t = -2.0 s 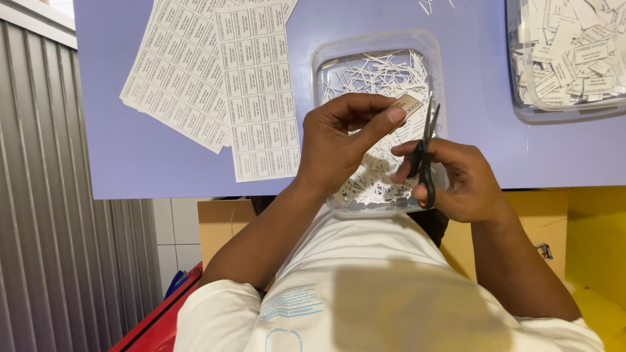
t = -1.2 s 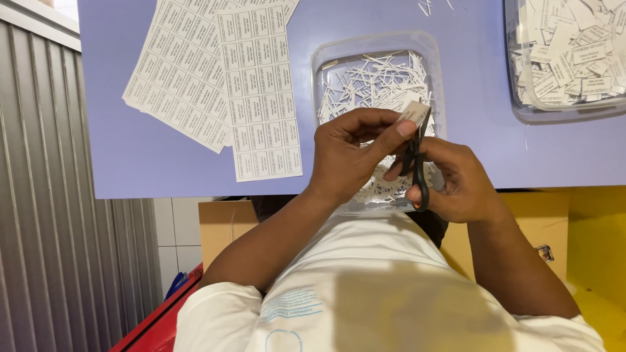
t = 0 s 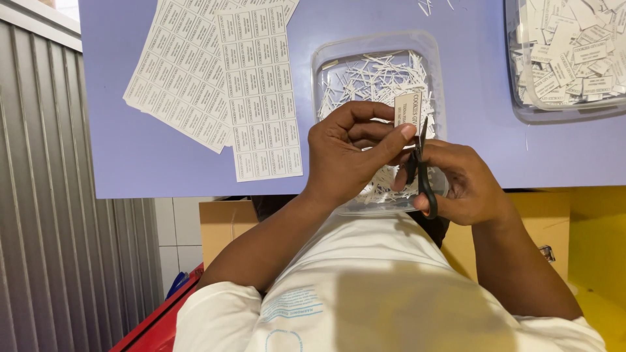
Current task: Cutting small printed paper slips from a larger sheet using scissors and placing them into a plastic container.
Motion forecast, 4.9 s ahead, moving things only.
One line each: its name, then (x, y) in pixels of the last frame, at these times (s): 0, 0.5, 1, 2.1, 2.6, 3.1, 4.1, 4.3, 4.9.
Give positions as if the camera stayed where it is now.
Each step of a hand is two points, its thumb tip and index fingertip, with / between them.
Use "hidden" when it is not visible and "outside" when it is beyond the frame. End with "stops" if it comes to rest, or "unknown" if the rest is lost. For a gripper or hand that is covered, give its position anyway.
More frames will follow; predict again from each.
black-handled scissors: (420, 162) (421, 164) (417, 162) (416, 158) (427, 145) (438, 143) (454, 165) (458, 163) (624, 62)
small printed paper slip: (408, 113) (409, 114) (406, 113) (408, 120) (399, 111) (387, 111) (398, 158) (402, 162) hidden
left hand: (408, 130)/(393, 114) (409, 129)/(394, 115) (407, 130)/(392, 117) (408, 134)/(395, 118) (393, 119)/(388, 111) (392, 120)/(384, 108) (397, 171)/(396, 165) (400, 176)/(398, 166) (398, 133)/(397, 118)
right hand: (411, 207)/(400, 174) (414, 209)/(402, 178) (410, 206)/(398, 178) (404, 200)/(402, 179) (409, 184)/(400, 151) (415, 191)/(403, 143) (409, 199)/(418, 158) (417, 191)/(427, 155) (601, 61)/(610, 61)

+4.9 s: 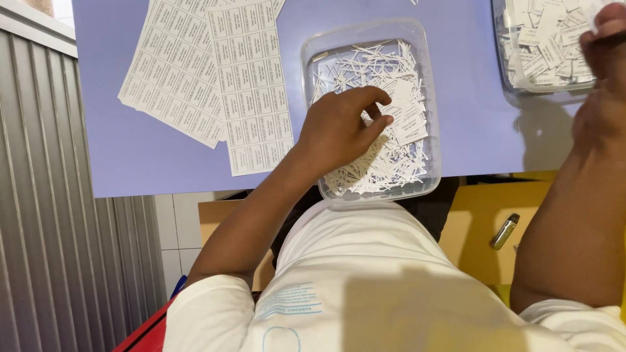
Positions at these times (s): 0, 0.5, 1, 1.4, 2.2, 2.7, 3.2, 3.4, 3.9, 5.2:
black-handled scissors: (610, 39) (603, 51) (500, 97) (488, 103) (486, 98) (482, 96) (470, 89) (463, 90) (489, 84) (411, 139)
small printed paper slip: hidden hidden hidden (394, 95) (389, 107) (366, 87) (406, 123) (405, 126) (408, 100) (389, 100)
left hand: (389, 120)/(387, 105) (406, 114)/(388, 96) (398, 112)/(400, 73) (395, 110)/(393, 87) (378, 121)/(382, 125) (359, 95)/(360, 101) (393, 132)/(393, 136) (390, 137)/(391, 139) (403, 127)/(397, 109) (388, 102)/(381, 110)
right hand: (588, 39)/(597, 38) (575, 44)/(611, 30) (460, 106)/(482, 87) (450, 113)/(470, 94) (451, 131)/(445, 98) (447, 120)/(449, 97) (430, 115)/(440, 97) (424, 120)/(437, 95) (436, 97)/(463, 78) (396, 197)/(393, 158)

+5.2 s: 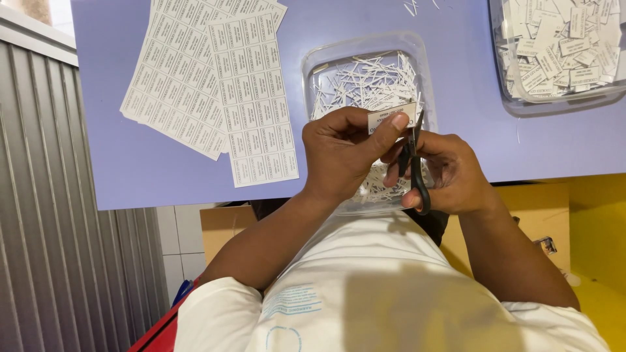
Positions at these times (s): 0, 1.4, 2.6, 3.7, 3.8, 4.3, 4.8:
black-handled scissors: (413, 154) (419, 163) (423, 144) (437, 119) (443, 114) (435, 126) (619, 41)
small printed paper slip: (391, 117) (397, 129) (387, 124) (384, 138) (378, 137) (412, 139) hidden
paper strip of three printed labels: (400, 117) (400, 117) (400, 117) (400, 117) (400, 117) (396, 111) (393, 106)
left hand: (390, 119)/(384, 127) (399, 130)/(385, 135) (402, 125)/(389, 116) (386, 152)/(379, 117) (378, 150)/(370, 117) (395, 157)/(394, 115) (386, 123)/(366, 109)
right hand: (399, 213)/(395, 172) (408, 221)/(401, 187) (404, 188)/(401, 154) (407, 138)/(422, 118) (413, 138)/(428, 118) (414, 138)/(431, 116) (619, 28)/(622, 17)

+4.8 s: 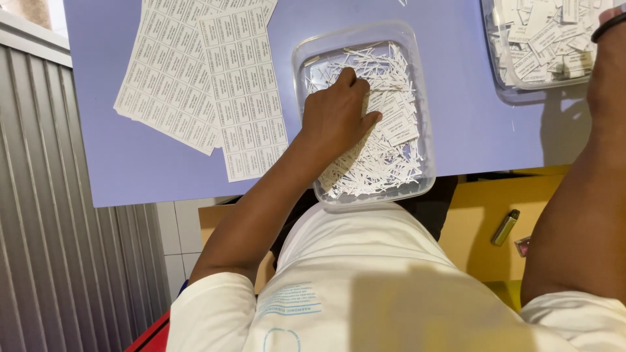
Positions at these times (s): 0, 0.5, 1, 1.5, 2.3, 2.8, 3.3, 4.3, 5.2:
black-handled scissors: (610, 23) (492, 88) (431, 88) (466, 72) (482, 82) (429, 101) (405, 132) (406, 144) (406, 139)
paper strip of three printed labels: (385, 98) (386, 102) (376, 116) (402, 92) (411, 74) (352, 70) (358, 76) (362, 99) (364, 103)
left hand: (379, 115)/(358, 101) (373, 95)/(373, 92) (377, 89)/(390, 78) (376, 98)/(361, 53) (408, 102)/(406, 86) (371, 73)/(371, 77) (387, 94)/(377, 79) (385, 117)/(377, 97) (385, 122)/(379, 110)
right hand: (609, 10)/outside (457, 96)/(481, 77) (398, 103)/(420, 79) (423, 84)/(448, 70) (440, 85)/(459, 79) (389, 130)/(405, 103) (385, 174)/(384, 137) (392, 194)/(390, 162) (387, 184)/(388, 156)

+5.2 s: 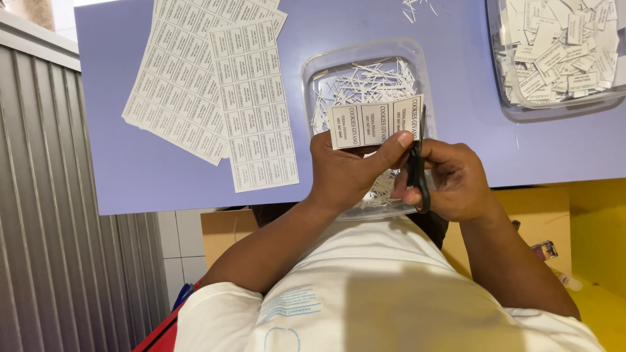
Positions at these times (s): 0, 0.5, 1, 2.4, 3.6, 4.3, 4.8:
paper strip of three printed labels: (377, 122) (377, 124) (377, 128) (366, 117) (378, 132) (381, 100) (392, 100)
left hand: (398, 142)/(391, 130) (396, 144)/(390, 132) (399, 151)/(393, 137) (386, 132)/(377, 116) (392, 146)/(380, 127) (386, 118)/(381, 114) (393, 130)/(385, 119)
right hand: (398, 202)/(398, 173) (396, 199)/(400, 174) (393, 198)/(399, 174) (400, 195)/(393, 160) (396, 191)/(400, 169) (406, 201)/(397, 167) (408, 213)/(393, 173)

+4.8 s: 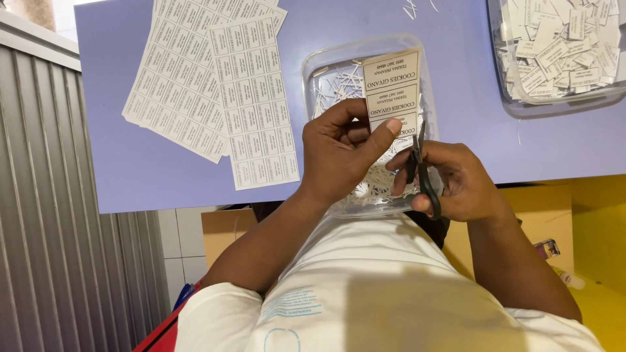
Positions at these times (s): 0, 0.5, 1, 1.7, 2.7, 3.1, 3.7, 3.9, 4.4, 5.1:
paper strip of three printed labels: (392, 95) (393, 98) (387, 95) (394, 109) (395, 127) (398, 131) (391, 136) (396, 144) (395, 146) (391, 146)
left hand: (393, 124)/(386, 113) (393, 128)/(385, 118) (390, 121)/(386, 122) (391, 128)/(384, 135) (404, 137)/(397, 134) (407, 138)/(403, 133) (400, 125)/(396, 120) (404, 132)/(401, 129) (398, 136)/(395, 135) (401, 133)/(396, 129)
right hand: (410, 209)/(394, 168) (407, 208)/(397, 174) (397, 204)/(395, 179) (406, 207)/(405, 183) (405, 209)/(408, 189) (407, 205)/(407, 183) (399, 206)/(404, 185) (402, 207)/(404, 183) (402, 206)/(406, 182) (400, 190)/(403, 174)

